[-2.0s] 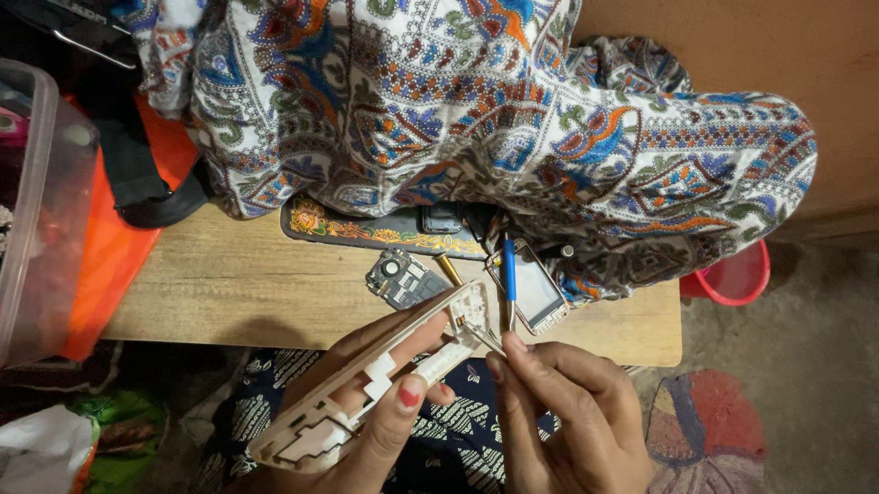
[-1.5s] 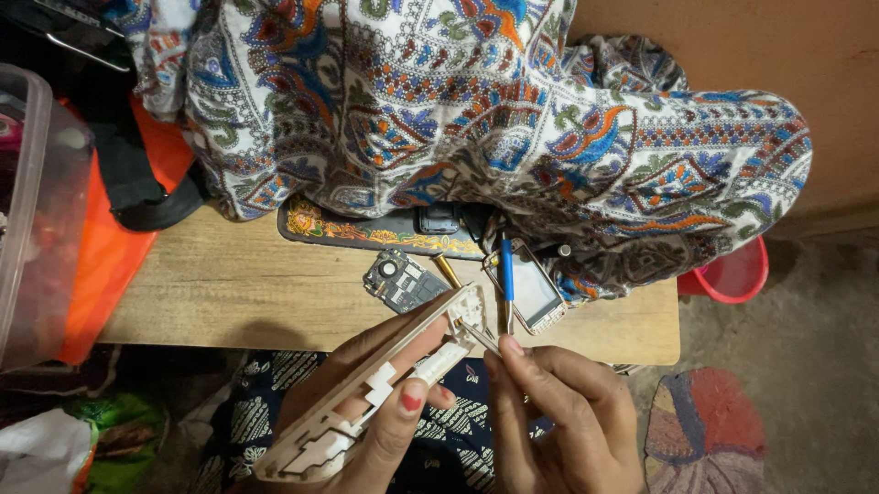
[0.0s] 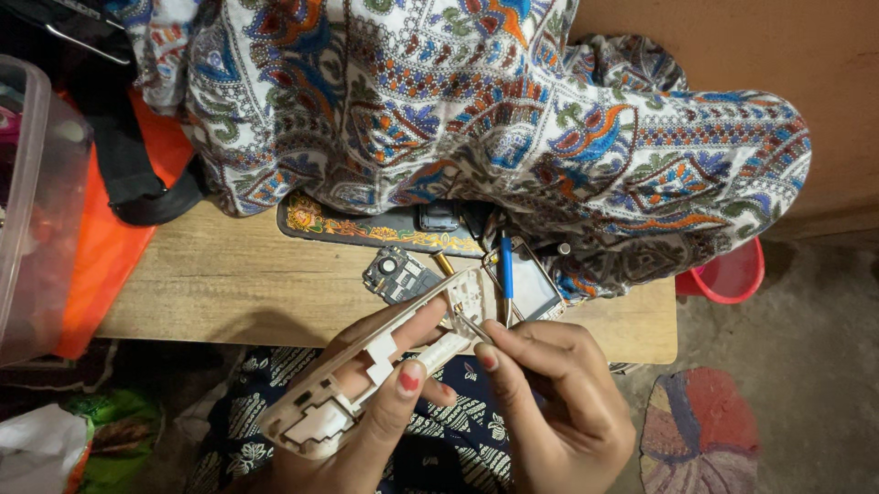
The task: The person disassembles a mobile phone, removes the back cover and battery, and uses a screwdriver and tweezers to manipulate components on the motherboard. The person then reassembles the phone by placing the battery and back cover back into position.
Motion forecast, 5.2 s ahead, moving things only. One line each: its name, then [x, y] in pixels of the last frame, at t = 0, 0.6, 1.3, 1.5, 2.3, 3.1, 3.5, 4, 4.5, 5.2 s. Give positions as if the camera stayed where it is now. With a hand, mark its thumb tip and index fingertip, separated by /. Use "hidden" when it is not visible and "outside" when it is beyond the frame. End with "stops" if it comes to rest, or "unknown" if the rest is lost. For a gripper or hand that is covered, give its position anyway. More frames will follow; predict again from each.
white plastic phone frame: [380, 362] [370, 341] [376, 337] [376, 335] [368, 327] [381, 370] [377, 356] [375, 313] [344, 236] [321, 229]
metal tweezers: [483, 336] [490, 325] [489, 321] [491, 324] [527, 346] [502, 349] [495, 345] [525, 329] [475, 295] [470, 265]
left hand: [410, 369]/[431, 312] [402, 347]/[428, 294] [412, 338]/[431, 289] [413, 341]/[437, 292] [390, 336]/[417, 288] [413, 364]/[425, 316] [410, 360]/[425, 308] [402, 328]/[413, 273] [329, 238]/[338, 231] [316, 232]/[272, 187]
right hand: [486, 359]/[498, 329] [495, 343]/[505, 319] [494, 343]/[509, 330] [495, 343]/[509, 324] [528, 365]/[547, 340] [505, 372]/[523, 341] [500, 369]/[506, 334] [527, 347]/[538, 321] [462, 328]/[455, 292] [475, 295]/[472, 265]

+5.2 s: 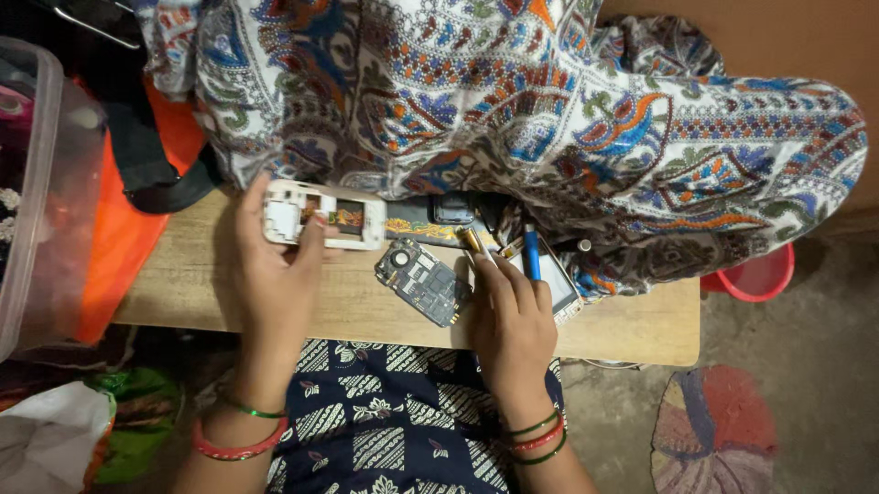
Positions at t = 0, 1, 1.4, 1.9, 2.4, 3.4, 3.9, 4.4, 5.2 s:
white plastic phone frame: [323, 215] [306, 229] stops
metal tweezers: [481, 257] [461, 298] [461, 293] [450, 310] [443, 312] [427, 304] [425, 306] [434, 297] [424, 294]
grey phone motherboard: [423, 281] [423, 281] [406, 291] [404, 292] [403, 291] [393, 289] [391, 289] [390, 289] [382, 288]
left hand: [318, 219]/[270, 170] [412, 309]/[390, 232] [412, 310]/[394, 234] [413, 311]/[401, 230] stops
right hand: [485, 288]/[483, 257] [463, 306]/[471, 287] [473, 308]/[477, 290] [460, 324]/[462, 304] [451, 327]/[452, 306] [438, 317]/[436, 298] [436, 321]/[434, 300] [440, 307]/[441, 288] [432, 309]/[431, 290]

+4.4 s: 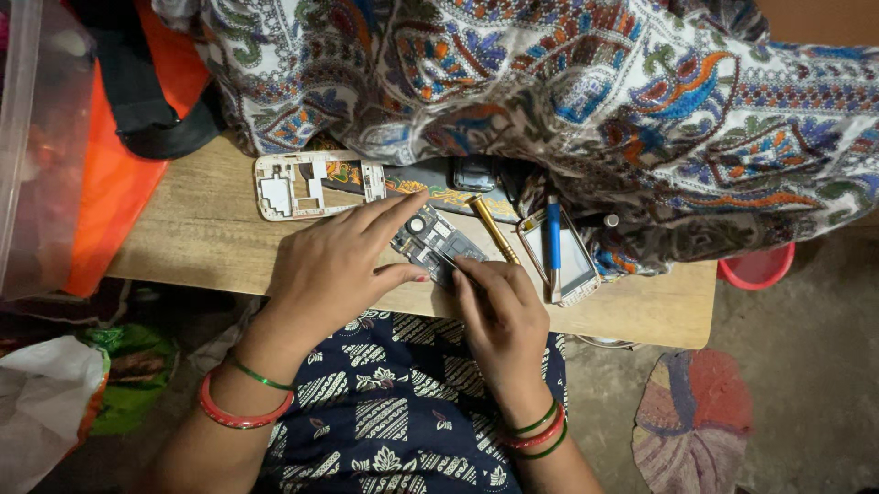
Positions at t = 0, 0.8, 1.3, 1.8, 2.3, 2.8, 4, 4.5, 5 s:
metal tweezers: [453, 266] [443, 262] [443, 262] [442, 261] [442, 264] [476, 263] [495, 281] [489, 282] [483, 276]
right hand: [459, 277]/[462, 257] [450, 278]/[451, 258] [452, 275]/[453, 255] [452, 278]/[452, 257] [454, 279]/[451, 258] [489, 281]/[493, 264] [493, 296]/[505, 279] [492, 296]/[495, 278] [491, 296]/[495, 274]

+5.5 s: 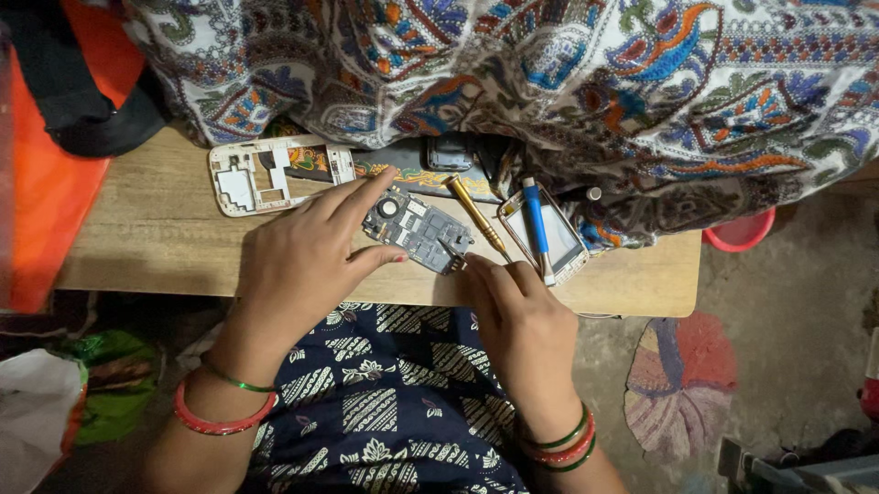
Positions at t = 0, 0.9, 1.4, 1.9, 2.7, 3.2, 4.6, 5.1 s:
metal tweezers: [461, 261] [458, 258] [460, 257] [451, 263] [480, 274] [461, 283] [479, 281] [470, 281]
left hand: [405, 258]/[385, 167] [405, 255]/[390, 183] [405, 256]/[388, 181] [406, 254]/[388, 182] [404, 251]/[390, 184] stops
right hand: [473, 277]/[472, 256] [472, 279]/[469, 258] [474, 282]/[470, 253] [455, 288]/[457, 259] [485, 300]/[487, 272] [469, 311]/[471, 286] [484, 302]/[486, 278] [472, 300]/[477, 275]

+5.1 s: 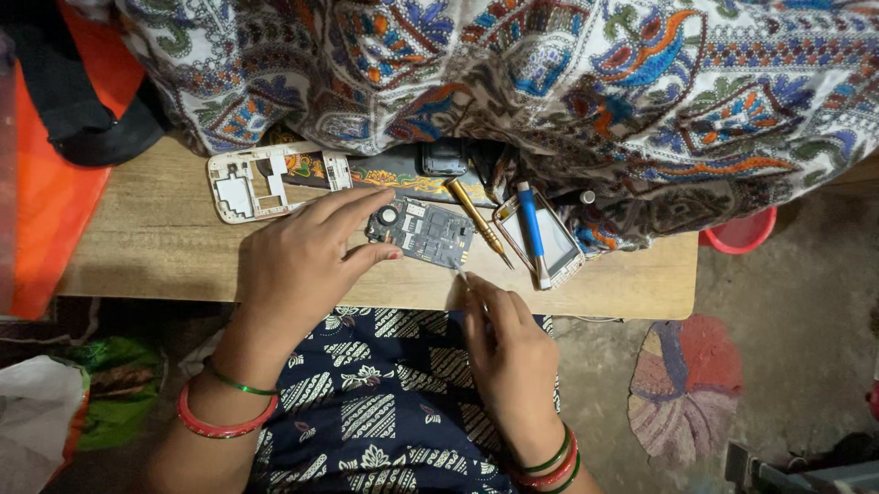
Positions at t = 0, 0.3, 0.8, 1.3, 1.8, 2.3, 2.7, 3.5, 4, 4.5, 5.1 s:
metal tweezers: [466, 284] [451, 279] [452, 279] [452, 273] [453, 276] [495, 268] [475, 263] [464, 260] stops
right hand: [467, 303]/[472, 278] [455, 300]/[459, 274] [459, 299]/[459, 274] [475, 295]/[463, 272] [472, 301]/[471, 291] [499, 279]/[506, 266] [482, 276]/[488, 264] [470, 276]/[476, 260] stops

